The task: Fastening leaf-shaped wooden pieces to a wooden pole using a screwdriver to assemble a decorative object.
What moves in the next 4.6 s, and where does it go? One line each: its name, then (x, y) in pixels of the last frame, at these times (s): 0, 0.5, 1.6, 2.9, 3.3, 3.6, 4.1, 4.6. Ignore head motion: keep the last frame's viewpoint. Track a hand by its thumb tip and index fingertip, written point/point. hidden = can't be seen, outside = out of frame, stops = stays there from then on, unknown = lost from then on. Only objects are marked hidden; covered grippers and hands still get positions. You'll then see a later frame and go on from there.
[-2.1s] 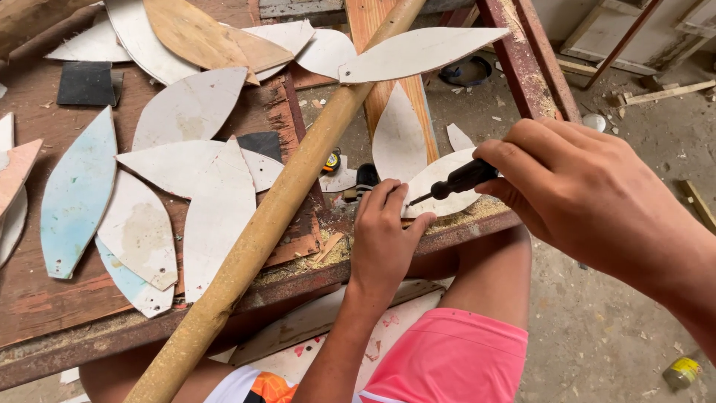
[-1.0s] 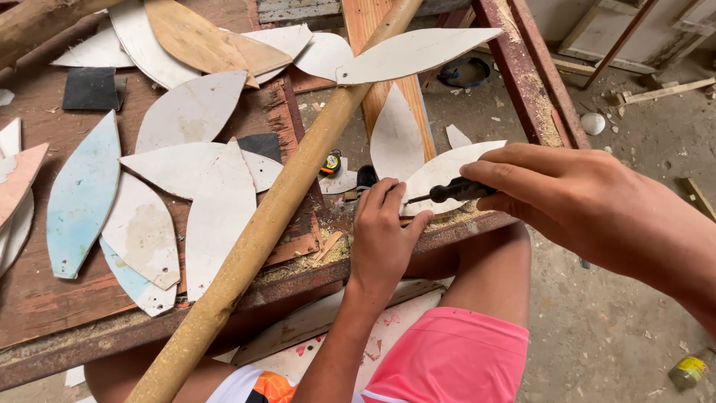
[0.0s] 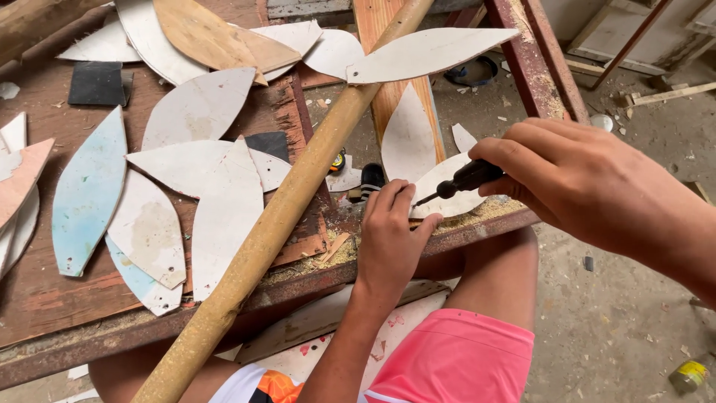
black-handled screwdriver: (461, 181) (465, 189) (468, 186) (465, 183) (464, 174) (456, 181) (465, 197) (457, 187)
right hand: (489, 182)/(481, 156) (460, 177)/(537, 204) (474, 172)/(548, 186) (465, 179)/(540, 188) (472, 181)/(492, 142) (510, 164)/(483, 157) (463, 187)/(540, 206) (509, 186)/(471, 165)

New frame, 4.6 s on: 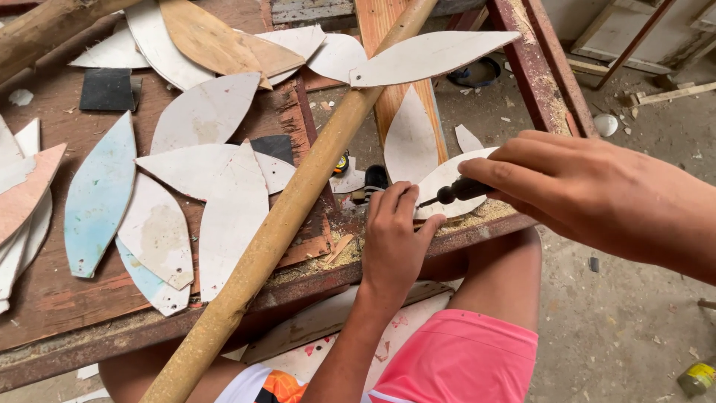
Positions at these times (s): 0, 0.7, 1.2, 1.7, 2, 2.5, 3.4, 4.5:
right hand: (511, 187)/(473, 167) (478, 185)/(486, 152) (477, 173)/(543, 186) (494, 185)/(471, 149) (482, 175)/(554, 193) (493, 208)/(468, 177) (475, 182)/(524, 168) (458, 184)/(549, 208)

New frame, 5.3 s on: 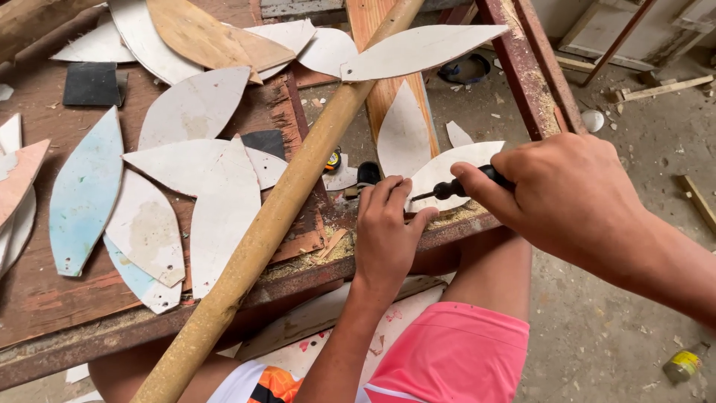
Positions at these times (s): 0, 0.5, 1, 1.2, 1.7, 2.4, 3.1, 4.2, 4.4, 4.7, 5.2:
white leaf-shaped wooden piece: (403, 134) (403, 134) (411, 137) (410, 139) (445, 158) (463, 206) (469, 205) (464, 208) stops
right hand: (460, 173)/(536, 205) (488, 184)/(477, 146) (469, 159)/(545, 193) (484, 191)/(473, 147) (474, 176)/(517, 163) (471, 167)/(535, 189) (504, 182)/(502, 156) (463, 175)/(517, 176) (480, 195)/(474, 150) (492, 164)/(488, 156) (469, 167)/(522, 179)

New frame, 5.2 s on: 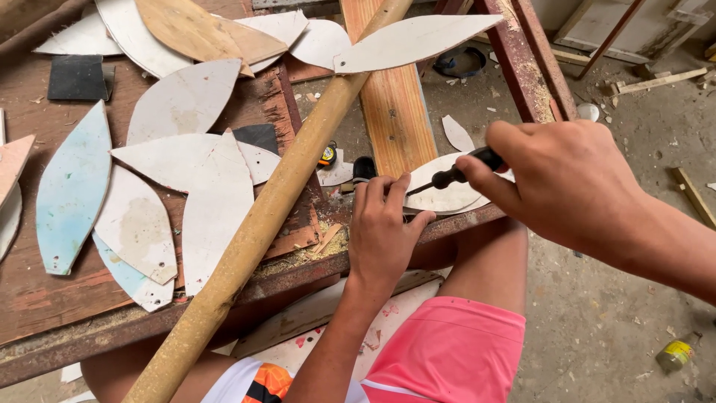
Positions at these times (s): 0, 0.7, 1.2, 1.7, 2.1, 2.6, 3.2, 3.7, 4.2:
right hand: (464, 160)/(517, 171) (485, 171)/(488, 156) (453, 178)/(509, 173) (459, 160)/(522, 176) (484, 166)/(475, 143) (455, 169)/(506, 154) (472, 159)/(493, 133) (481, 160)/(499, 162) (464, 170)/(494, 148)

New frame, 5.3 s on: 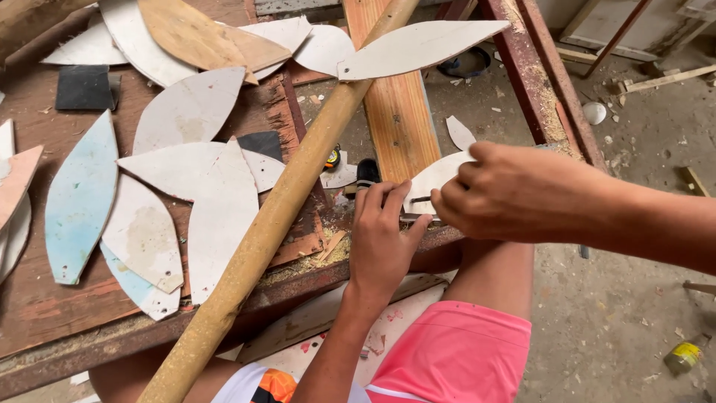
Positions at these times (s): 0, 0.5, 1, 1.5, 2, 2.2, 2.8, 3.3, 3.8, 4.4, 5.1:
black-handled screwdriver: (443, 197) (453, 191) (458, 195) (464, 210) (545, 219) (502, 267) (466, 268) (465, 270) (447, 260) (440, 264) (460, 282)
white leaf-shaped wooden piece: hidden hidden hidden hidden (495, 173) (496, 172) (484, 165) (486, 163) (482, 166) (485, 171) (474, 185)
left hand: (427, 214)/(408, 182) (432, 220)/(407, 177) (436, 217)/(406, 182) (435, 223)/(404, 185) (437, 223)/(400, 189) (436, 222)/(399, 186) (419, 220)/(403, 183) (421, 217)/(408, 190) (416, 223)/(403, 194) (412, 220)/(405, 195) (405, 216)/(395, 190)
right hand: (483, 195)/(459, 190) (476, 202)/(449, 195) (456, 188)/(441, 200) (471, 218)/(453, 207) (541, 234)/(536, 202) (503, 273)/(496, 250) (469, 267)/(456, 250) (472, 268)/(459, 247) (449, 260)/(439, 241) (443, 259)/(431, 242) (459, 295)/(450, 259)

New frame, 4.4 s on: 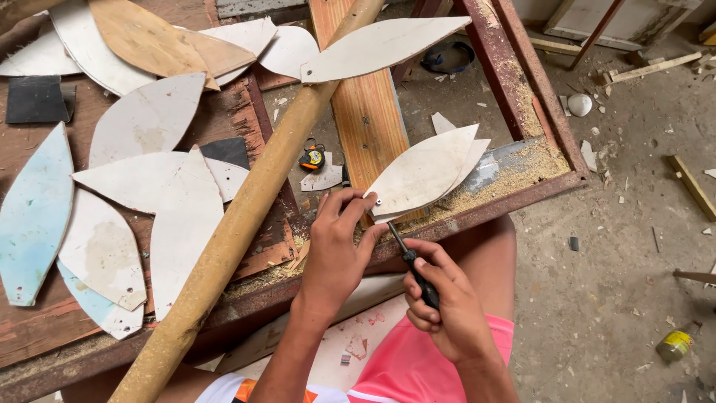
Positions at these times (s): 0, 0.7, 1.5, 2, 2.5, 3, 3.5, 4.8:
black-handled screwdriver: (415, 266) (435, 284) (450, 318) (438, 274) (451, 253) (446, 238) (421, 215) (424, 209)
white leaf-shaped wooden piece: (422, 172) (409, 179) (418, 196) stops
white leaf-shaped wooden piece: (455, 170) (443, 185) (452, 193) (451, 189) (450, 182) (449, 182) (453, 172) hidden
left hand: (384, 223)/(375, 198) (374, 220)/(363, 193) (367, 222)/(369, 208) (372, 228)/(372, 220) (380, 244)/(374, 218) stops
right hand: (417, 262)/(405, 245) (433, 298)/(425, 261) (448, 339)/(450, 302) (441, 297)/(444, 271) (467, 264)/(481, 244) (464, 247)/(475, 229) (457, 233)/(456, 191) (417, 195)/(482, 203)

